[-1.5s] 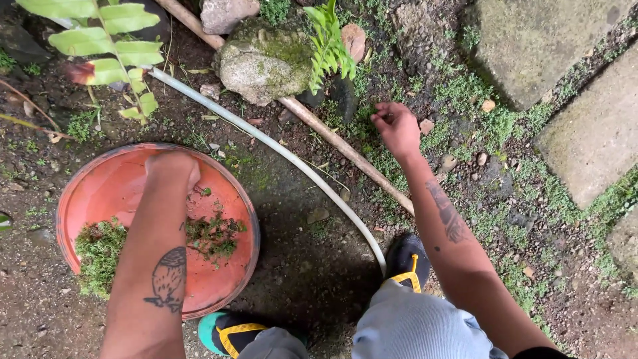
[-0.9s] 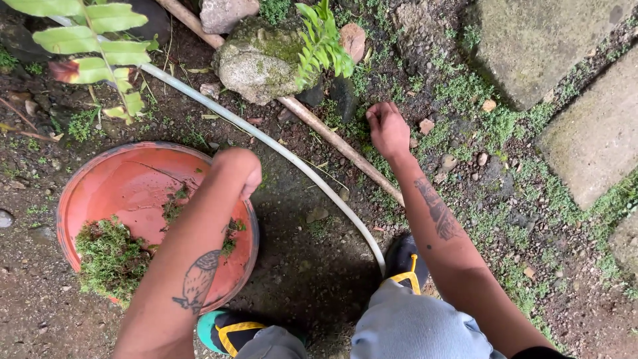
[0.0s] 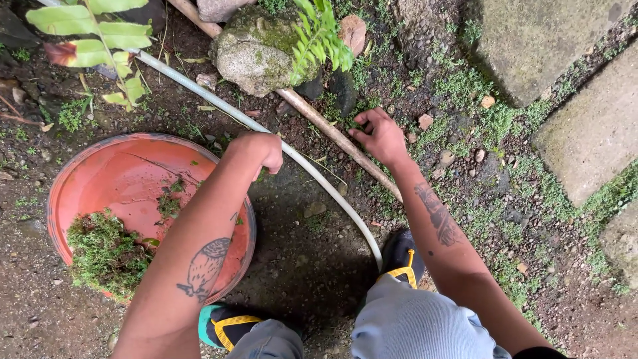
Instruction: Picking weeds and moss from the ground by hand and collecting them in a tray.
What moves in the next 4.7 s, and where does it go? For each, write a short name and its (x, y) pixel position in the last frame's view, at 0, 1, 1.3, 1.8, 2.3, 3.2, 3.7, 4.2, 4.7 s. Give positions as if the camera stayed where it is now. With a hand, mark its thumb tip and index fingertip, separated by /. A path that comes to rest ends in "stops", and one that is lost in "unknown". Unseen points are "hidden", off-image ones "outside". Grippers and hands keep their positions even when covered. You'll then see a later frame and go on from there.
small green weed tuft: hidden (328, 112) (283, 126) (195, 185) stops
left hand: (277, 174)/(258, 179) (324, 115)/(324, 107) (276, 131)/(277, 130) (191, 177)/(182, 161) (231, 171)/(228, 155) (238, 170)/(238, 161) (315, 125)/(316, 133) (302, 122)/(304, 130) (302, 125)/(303, 132)
right hand: (351, 138)/(357, 125) (328, 121)/(331, 117) (315, 134)/(314, 126) (364, 93)/(364, 79) (365, 92)/(356, 81) (374, 71)/(370, 73) (341, 108)/(336, 99) (329, 121)/(328, 115) (334, 119)/(333, 114)

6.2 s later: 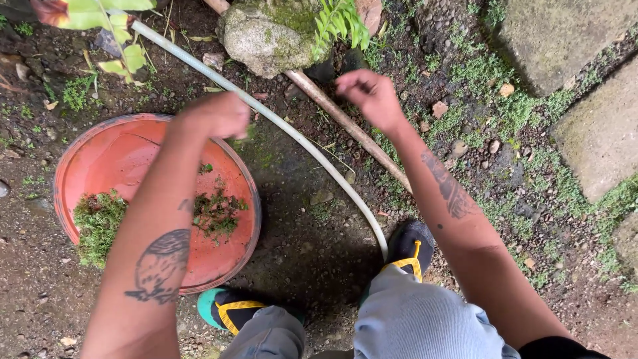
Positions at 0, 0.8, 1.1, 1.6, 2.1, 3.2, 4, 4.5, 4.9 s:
left hand: (241, 134)/(243, 130) (279, 150)/(277, 133) (269, 146)/(267, 142) (274, 146)/(267, 136) (299, 129)/(291, 134) (377, 99)/(380, 98) (384, 123)/(378, 103) (388, 105)/(390, 101) (402, 120)/(399, 124)
right hand: (345, 92)/(341, 89) (373, 59)/(371, 59) (379, 60)/(377, 61) (370, 61)/(373, 49) (377, 58)/(376, 61) (394, 105)/(393, 101) (408, 134)/(406, 130) (400, 155)/(398, 143) (395, 148)/(394, 144)

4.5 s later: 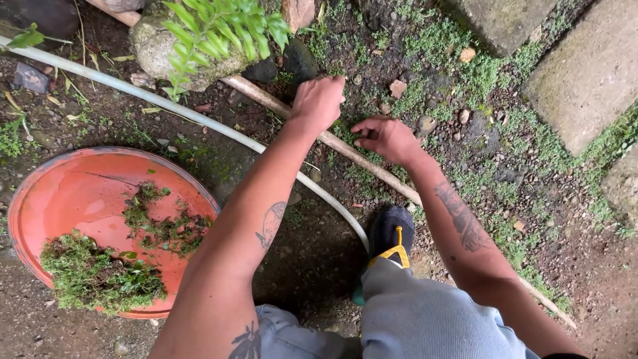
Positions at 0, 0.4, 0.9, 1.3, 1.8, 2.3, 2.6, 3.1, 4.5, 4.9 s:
small pinch of moss and weeds: hidden hidden hidden (389, 129) (380, 150) (387, 147) (379, 122) (302, 106) hidden hidden
left hand: (337, 96)/(340, 91) (354, 111)/(352, 115) (345, 129)/(351, 115) (332, 128)/(341, 127) (344, 126)/(354, 123) (340, 125)/(350, 120) (352, 124)/(355, 123) (299, 106)/(296, 109) (186, 137)/(180, 149) (323, 121)/(323, 128)
right hand: (357, 148)/(355, 135) (353, 140)/(352, 135) (357, 143)/(358, 140) (378, 138)/(378, 135) (373, 162)/(369, 151) (380, 151)/(378, 149) (377, 129)/(375, 124) (302, 109)/(295, 104) (313, 95)/(308, 95) (405, 151)/(403, 149)

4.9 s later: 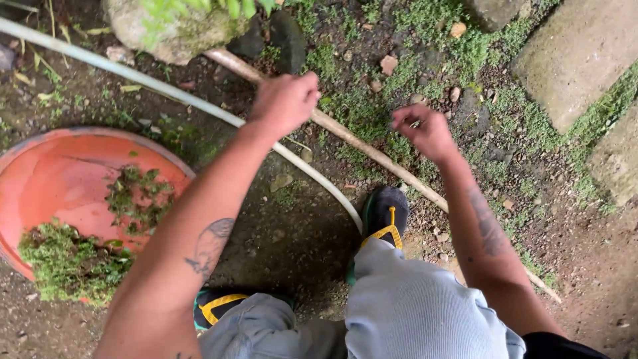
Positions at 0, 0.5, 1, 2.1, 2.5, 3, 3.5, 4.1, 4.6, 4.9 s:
small clump of weeds with soil: hidden hidden hidden hidden hidden hidden hidden (371, 104) (375, 100) (350, 99)
left hand: (312, 96)/(313, 104) (335, 101)/(343, 101) (333, 94)/(345, 92) (325, 102)/(335, 92) (326, 107)/(329, 102) (320, 90)/(327, 92) (325, 89)/(326, 80) (324, 88)/(322, 84) (323, 86)/(320, 89) (282, 73)/(281, 78)
right hand: (397, 126)/(394, 124) (372, 139)/(371, 134) (369, 145)/(368, 135) (359, 118)/(361, 108) (352, 119)/(350, 112) (366, 101)/(366, 97) (349, 119)/(347, 111) (357, 106)/(359, 106) (361, 106)/(362, 107) (328, 110)/(326, 104)

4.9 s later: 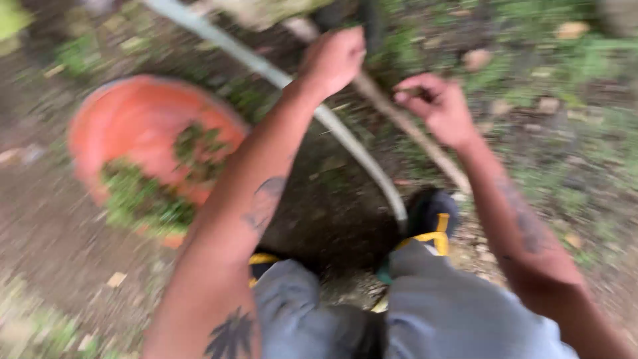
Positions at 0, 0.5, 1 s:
small clump of weeds with soil: (419, 95) (236, 176) hidden
left hand: (351, 55)/(349, 60) (256, 70)/(260, 76) (268, 56)/(266, 73)
right hand: (392, 102)/(391, 96) (250, 181)/(224, 163) (285, 128)/(297, 142)

